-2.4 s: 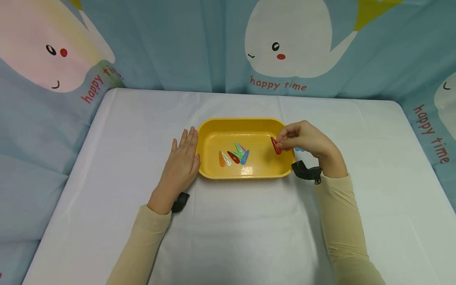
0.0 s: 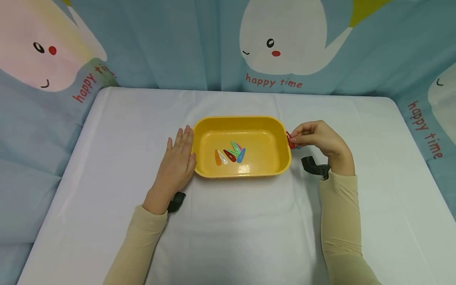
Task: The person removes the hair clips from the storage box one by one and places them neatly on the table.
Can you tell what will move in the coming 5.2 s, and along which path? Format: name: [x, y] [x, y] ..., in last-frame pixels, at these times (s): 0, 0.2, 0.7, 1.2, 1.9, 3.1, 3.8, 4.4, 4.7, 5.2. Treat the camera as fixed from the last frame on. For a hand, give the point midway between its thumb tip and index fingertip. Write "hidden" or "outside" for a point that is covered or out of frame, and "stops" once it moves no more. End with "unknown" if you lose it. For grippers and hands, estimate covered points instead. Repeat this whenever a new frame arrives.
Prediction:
red hair clip: [290, 141] [292, 140] [299, 139] [303, 140] stops
right hand: [288, 139] [290, 139] [297, 137] [301, 139] [300, 139] [300, 140] [301, 139] stops

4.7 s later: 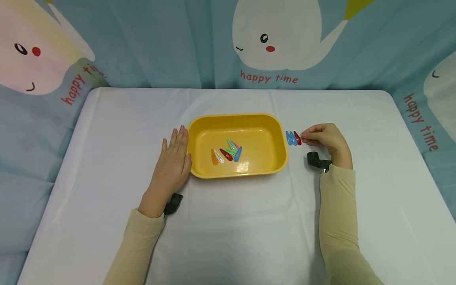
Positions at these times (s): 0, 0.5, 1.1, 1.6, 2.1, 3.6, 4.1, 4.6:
right hand: [300, 134] [300, 135] [300, 135] [301, 134] [301, 133] [281, 129] [250, 130] [231, 137]

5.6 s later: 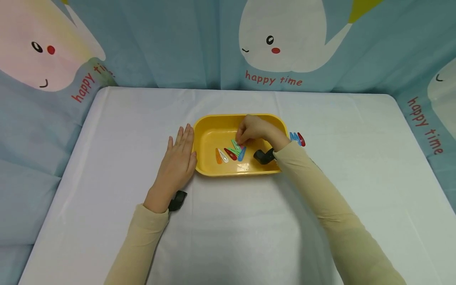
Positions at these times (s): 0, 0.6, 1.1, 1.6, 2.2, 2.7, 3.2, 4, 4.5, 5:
light green hair clip: [236, 145] [236, 145] [238, 144] [239, 144] [239, 144] [246, 141] [261, 137] [275, 136] [281, 135] [286, 134]
right hand: [233, 142] [235, 144] [236, 143] [236, 142] [235, 142] [244, 139] [259, 137] [274, 137] [281, 135] [286, 133]

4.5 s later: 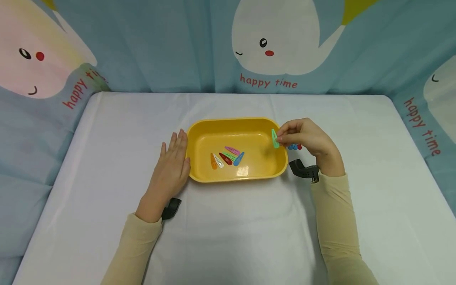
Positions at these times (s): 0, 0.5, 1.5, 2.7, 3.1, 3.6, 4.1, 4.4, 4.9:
light green hair clip: [275, 139] [281, 137] [286, 140] [299, 136] [302, 139] stops
right hand: [275, 139] [281, 137] [283, 138] [298, 135] [300, 137] stops

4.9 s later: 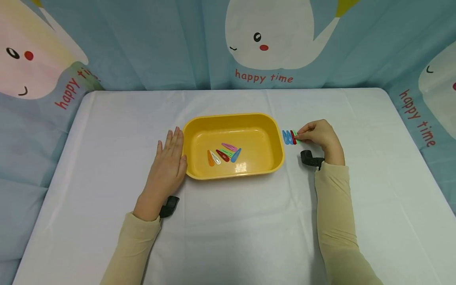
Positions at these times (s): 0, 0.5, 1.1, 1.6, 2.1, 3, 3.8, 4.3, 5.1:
right hand: [295, 136] [295, 135] [299, 134] [299, 133] [296, 129] [289, 125] [260, 127] [243, 130] [226, 137]

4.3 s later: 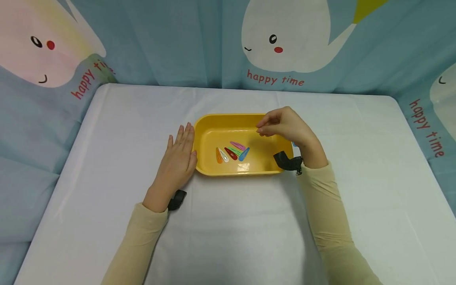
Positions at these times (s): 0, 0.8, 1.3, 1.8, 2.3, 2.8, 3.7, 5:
pink hair clip: [239, 146] [239, 146] [239, 146] [238, 145] [238, 145] [238, 144] [237, 142] [258, 140]
right hand: [255, 129] [237, 136] [235, 141] [235, 144] [235, 144] [236, 143] [235, 142] [259, 141]

